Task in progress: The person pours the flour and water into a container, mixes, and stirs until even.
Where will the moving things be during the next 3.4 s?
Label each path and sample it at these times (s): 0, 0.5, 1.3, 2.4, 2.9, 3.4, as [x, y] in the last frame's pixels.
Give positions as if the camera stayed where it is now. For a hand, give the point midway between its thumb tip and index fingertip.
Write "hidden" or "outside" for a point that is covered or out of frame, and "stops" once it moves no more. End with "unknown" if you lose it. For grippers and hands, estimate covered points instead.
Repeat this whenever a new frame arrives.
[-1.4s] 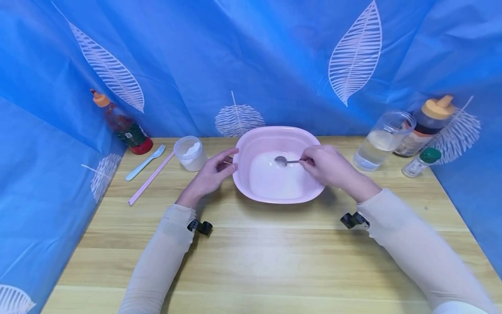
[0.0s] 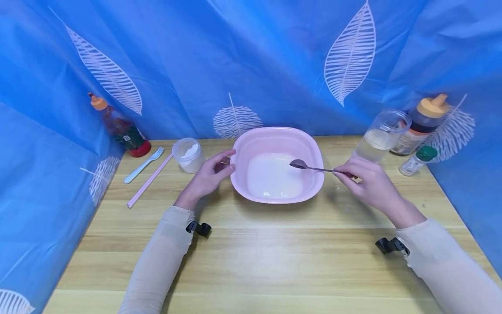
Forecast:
dark brown long-handled spoon: [315, 169] [320, 172] [355, 174] [354, 201] stops
right hand: [335, 175] [344, 183] [383, 190] [377, 216] [373, 215] [374, 208]

